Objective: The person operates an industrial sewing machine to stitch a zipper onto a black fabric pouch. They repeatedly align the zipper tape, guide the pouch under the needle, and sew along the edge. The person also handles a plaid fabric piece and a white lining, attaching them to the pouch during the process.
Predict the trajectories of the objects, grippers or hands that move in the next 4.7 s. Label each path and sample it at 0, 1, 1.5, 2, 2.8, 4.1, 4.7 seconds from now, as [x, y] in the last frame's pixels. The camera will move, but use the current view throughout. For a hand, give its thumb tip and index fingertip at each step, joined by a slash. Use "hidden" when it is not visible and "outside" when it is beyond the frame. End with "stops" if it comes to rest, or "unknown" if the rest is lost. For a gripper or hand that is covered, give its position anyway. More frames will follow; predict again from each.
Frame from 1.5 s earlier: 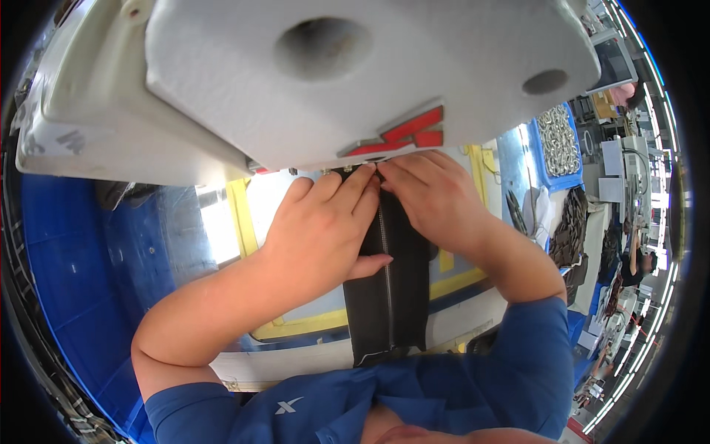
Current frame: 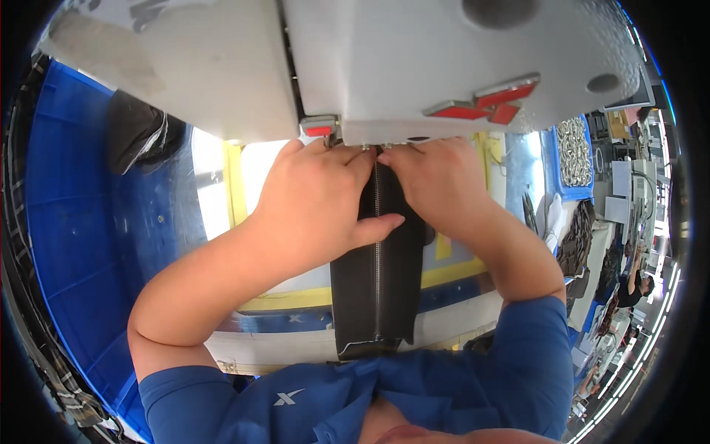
long black zipper panel with plaid backing: [377, 250] [377, 247] [377, 245] [378, 248] [379, 243] [375, 243] [403, 314]
small black zip pouch with white lining: hidden hidden hidden hidden hidden [111, 132] [397, 292]
left hand: [377, 218]/[363, 157] [378, 220]/[366, 149] [388, 261]/[360, 158] [382, 254]/[362, 148] [382, 250]/[362, 144] [82, 170]/[77, 161] [341, 309]/[331, 187]
right hand: [397, 167]/[389, 150] [382, 193]/[384, 150] [371, 229]/[384, 154] [369, 223]/[386, 147] [366, 225]/[386, 145] [367, 213]/[390, 132] [409, 271]/[383, 241]

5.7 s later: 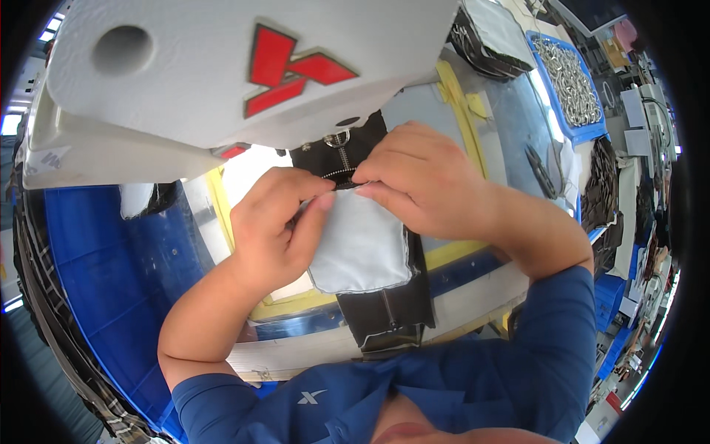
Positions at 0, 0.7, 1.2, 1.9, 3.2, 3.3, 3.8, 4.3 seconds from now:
small black zip pouch with white lining: [361, 239] [359, 247] [358, 250] [361, 251] [336, 193] [330, 192] [340, 188] [352, 173]
left hand: [320, 198]/[321, 186] [332, 206]/[332, 192] [333, 209]/[328, 197] [335, 205]/[335, 196] [292, 139]/[289, 115] [291, 139]/[287, 115] [300, 138]/[289, 114] [305, 136]/[293, 116]
right hand: [366, 193]/[369, 181] [367, 204]/[368, 192] [369, 205]/[368, 194] [363, 197]/[361, 191] [343, 115]/[354, 110] [344, 119]/[355, 115] [341, 114]/[349, 105] [354, 107]/[367, 101]

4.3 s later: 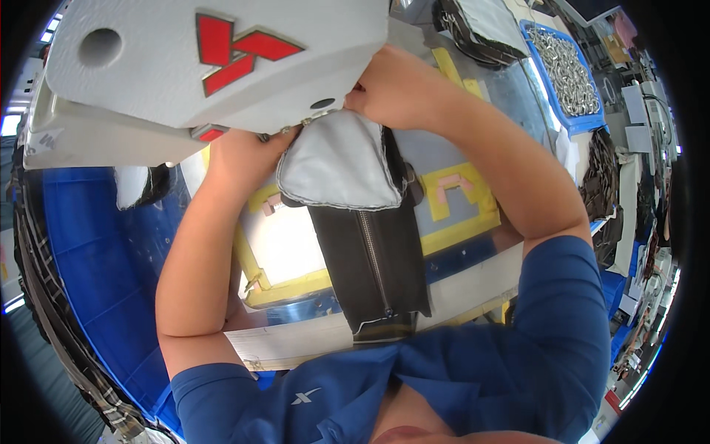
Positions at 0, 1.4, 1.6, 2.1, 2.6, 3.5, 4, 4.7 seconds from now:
small black zip pouch with white lining: [342, 162] [346, 172] [349, 173] [362, 168] [350, 171] [346, 169] [353, 166] [375, 124]
left hand: [295, 125]/[283, 107] [287, 132]/[280, 117] [270, 193]/[261, 168] [330, 224]/[341, 165] [328, 229]/[321, 170] [325, 235]/[315, 175] [332, 237]/[324, 168] [292, 329]/[274, 275]
right hand: [343, 96]/[356, 91] [344, 102]/[360, 103] [350, 102]/[362, 100] [358, 103]/[356, 97] [347, 104]/[324, 91] [342, 111]/[331, 89] [349, 107]/[345, 92] [372, 78]/[362, 46]

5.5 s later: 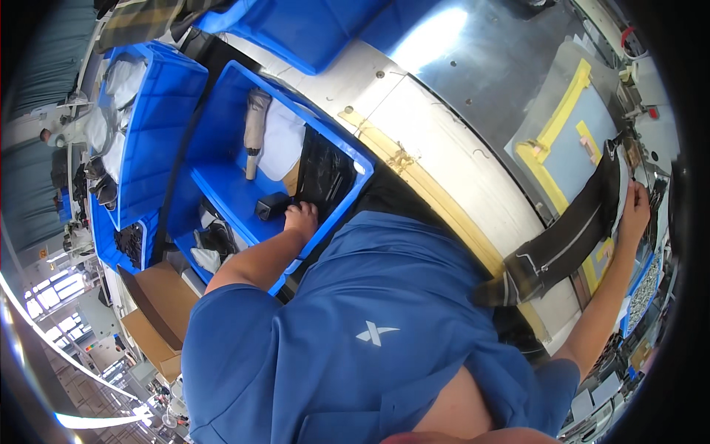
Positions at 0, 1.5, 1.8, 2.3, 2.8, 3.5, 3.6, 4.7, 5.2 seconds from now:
long black zipper panel with plaid backing: [575, 235] [572, 281] [503, 205] [605, 334] [669, 200] [618, 221] [622, 216] [595, 214] [592, 207]
small black zip pouch with white lining: [621, 191] [628, 208] [487, 80] [579, 294] [590, 346] [594, 295] [604, 294] [604, 303] [600, 303]
left hand: [312, 219]/[308, 206] [617, 186]/[626, 160] outside [610, 352]/[625, 330] unknown
right hand: [632, 181]/[630, 184] [583, 267]/[607, 244] [535, 294]/[540, 279] [626, 369]/[627, 298] [556, 301]/[571, 258] [661, 223]/[665, 203] [665, 232]/[671, 213] [636, 258]/[650, 220] [634, 259]/[652, 232]

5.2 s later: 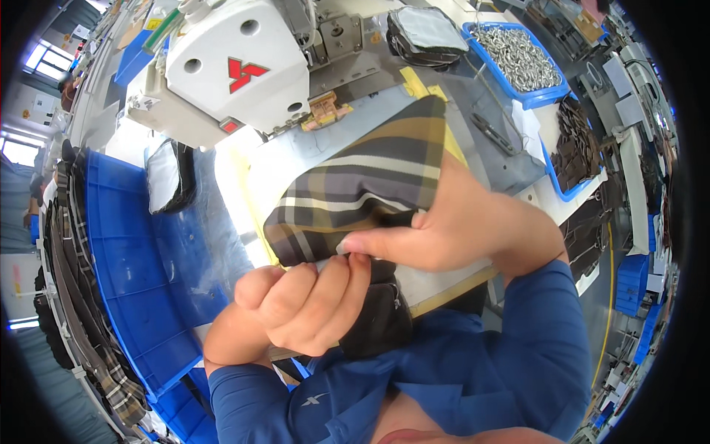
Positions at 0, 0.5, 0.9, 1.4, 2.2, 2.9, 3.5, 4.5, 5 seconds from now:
long black zipper panel with plaid backing: [357, 200] [347, 205] [327, 205] [325, 239] [330, 238] [323, 246] [328, 244] [341, 233] [347, 250]
small black zip pouch with white lining: [377, 319] [380, 319] [365, 322] [370, 326] [358, 326] [346, 333] [346, 336] [354, 334] [357, 330]
left hand: [337, 277]/[354, 258] [339, 267]/[352, 274] [320, 253]/[324, 262] [339, 278]/[345, 291] [329, 276]/[323, 264] [304, 277]/[300, 264] [326, 280]/[315, 282] [347, 286]/[353, 261] [349, 236]/[352, 211]
right hand: [354, 245]/[331, 198] [344, 236]/[325, 194] [366, 235]/[326, 150] [371, 245]/[358, 240] [369, 251]/[345, 238] [374, 273]/[360, 261] [377, 281]/[359, 268] [380, 282]/[369, 273] [368, 242]/[363, 227]

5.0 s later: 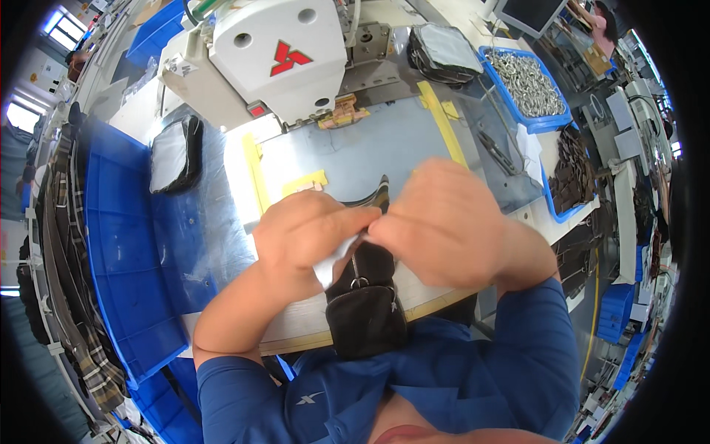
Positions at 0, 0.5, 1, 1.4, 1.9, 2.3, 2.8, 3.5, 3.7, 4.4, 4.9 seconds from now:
long black zipper panel with plaid backing: [364, 244] [365, 212] [378, 203] [374, 197] [374, 199] [374, 200] [363, 206] [364, 208] [372, 202] stops
small black zip pouch with white lining: [367, 323] [383, 325] [394, 315] [381, 295] [378, 275] [376, 274] [380, 296] [377, 301] [379, 293] [370, 287] [367, 281]
left hand: [364, 232]/[372, 208] [351, 134]/[341, 134] [371, 204]/[347, 140] [370, 210]/[349, 143] [369, 217]/[350, 148] [368, 217]/[348, 148] [352, 215]/[340, 142] [350, 209]/[340, 140] [361, 210]/[351, 140] [374, 210]/[366, 166] [374, 211]/[366, 168]
right hand: [385, 238]/[385, 222] [361, 131]/[364, 136] [365, 135]/[378, 135] [370, 152]/[371, 120] [364, 192]/[358, 147] [363, 192]/[357, 147] [397, 172]/[399, 144] [557, 181]/[566, 169] [564, 183]/[572, 171] [372, 134]/[363, 124] [371, 149]/[362, 139]

